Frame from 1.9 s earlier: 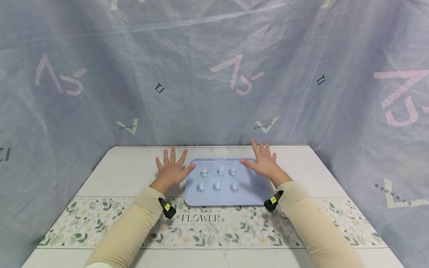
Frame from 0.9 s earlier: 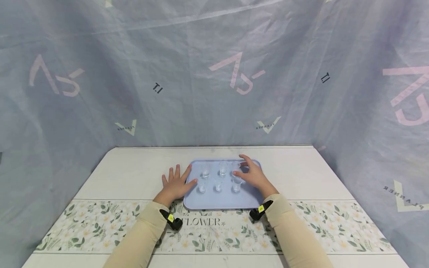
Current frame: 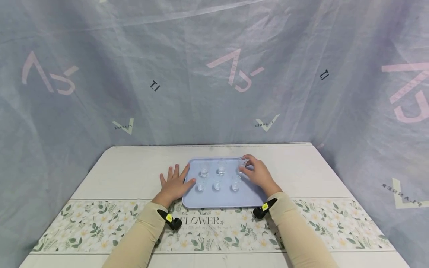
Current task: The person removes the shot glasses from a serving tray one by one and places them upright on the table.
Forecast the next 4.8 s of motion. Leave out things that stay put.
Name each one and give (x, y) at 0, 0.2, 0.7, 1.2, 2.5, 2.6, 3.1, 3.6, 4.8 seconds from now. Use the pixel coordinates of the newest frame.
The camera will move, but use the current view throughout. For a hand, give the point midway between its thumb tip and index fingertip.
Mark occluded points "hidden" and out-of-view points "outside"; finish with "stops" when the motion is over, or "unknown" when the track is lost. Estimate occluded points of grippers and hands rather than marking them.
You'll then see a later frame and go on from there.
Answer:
clear shot glass: (242, 167) (253, 163) (279, 162) (299, 163) (302, 165) stops
clear shot glass: (235, 185) (235, 185) (235, 185) (235, 185) (235, 185) (235, 185) (235, 185) (235, 183) (253, 171)
right hand: (241, 164) (251, 161) (279, 161) (300, 162) (275, 159) (267, 160) (242, 174) (235, 180) (252, 169)

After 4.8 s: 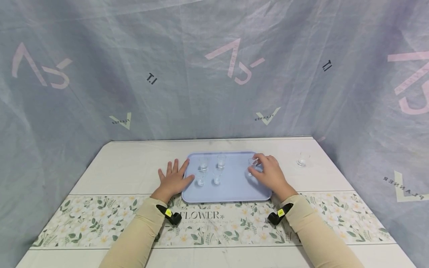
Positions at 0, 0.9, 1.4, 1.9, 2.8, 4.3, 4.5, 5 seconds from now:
clear shot glass: (253, 165) (274, 160) stops
clear shot glass: (221, 163) (221, 163) (221, 163) (221, 163) (221, 163) (222, 160) (222, 160) (232, 160)
right hand: (252, 164) (274, 157) (277, 158) (274, 155) (234, 154) (220, 160) (221, 161) (230, 161)

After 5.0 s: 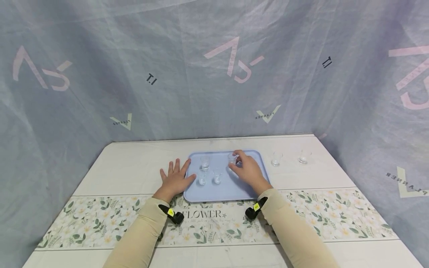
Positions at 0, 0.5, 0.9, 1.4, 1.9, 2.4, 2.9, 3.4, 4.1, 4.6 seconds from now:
clear shot glass: (233, 159) (253, 163) (271, 165) (298, 165) (308, 167) stops
right hand: (232, 160) (251, 163) (270, 165) (298, 166) (309, 166) (312, 167) (312, 169) (312, 166) (310, 163) (307, 163)

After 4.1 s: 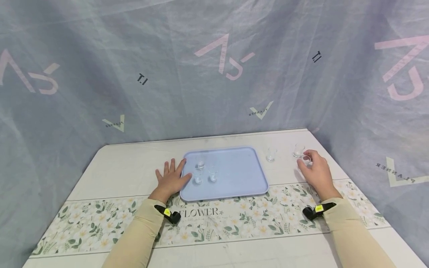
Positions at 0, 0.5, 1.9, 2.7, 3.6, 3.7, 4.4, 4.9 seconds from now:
clear shot glass: (212, 176) (212, 176) (212, 176) (212, 176) (212, 176) (212, 176) (213, 173) (226, 168)
right hand: (304, 157) (300, 158) (297, 156) (278, 146) (217, 165) (215, 167) (212, 173) (224, 168)

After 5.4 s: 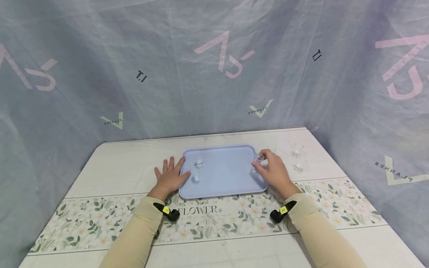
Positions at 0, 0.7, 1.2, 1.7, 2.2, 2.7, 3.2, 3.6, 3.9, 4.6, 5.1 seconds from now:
clear shot glass: (259, 160) (278, 161) (280, 164) (279, 164) stops
clear shot glass: (198, 162) (198, 162) (198, 162) (198, 162) (198, 162) (198, 162) (198, 162) (198, 162) (199, 159) (200, 158) (217, 160)
right hand: (257, 159) (279, 160) (277, 161) (276, 152) (260, 145) (233, 142) (210, 151) (202, 156) (199, 158) (200, 159) (217, 161)

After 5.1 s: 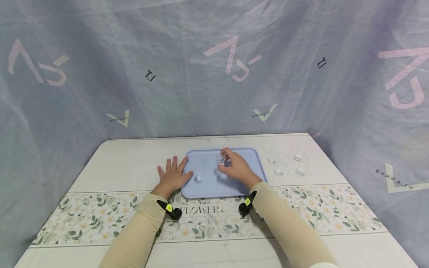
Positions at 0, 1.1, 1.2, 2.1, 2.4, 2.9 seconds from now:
clear shot glass: (221, 161) (287, 173) (293, 174) (318, 181) (317, 181) (314, 182)
right hand: (221, 162) (287, 172) (293, 174) (319, 182) (316, 182) (317, 170)

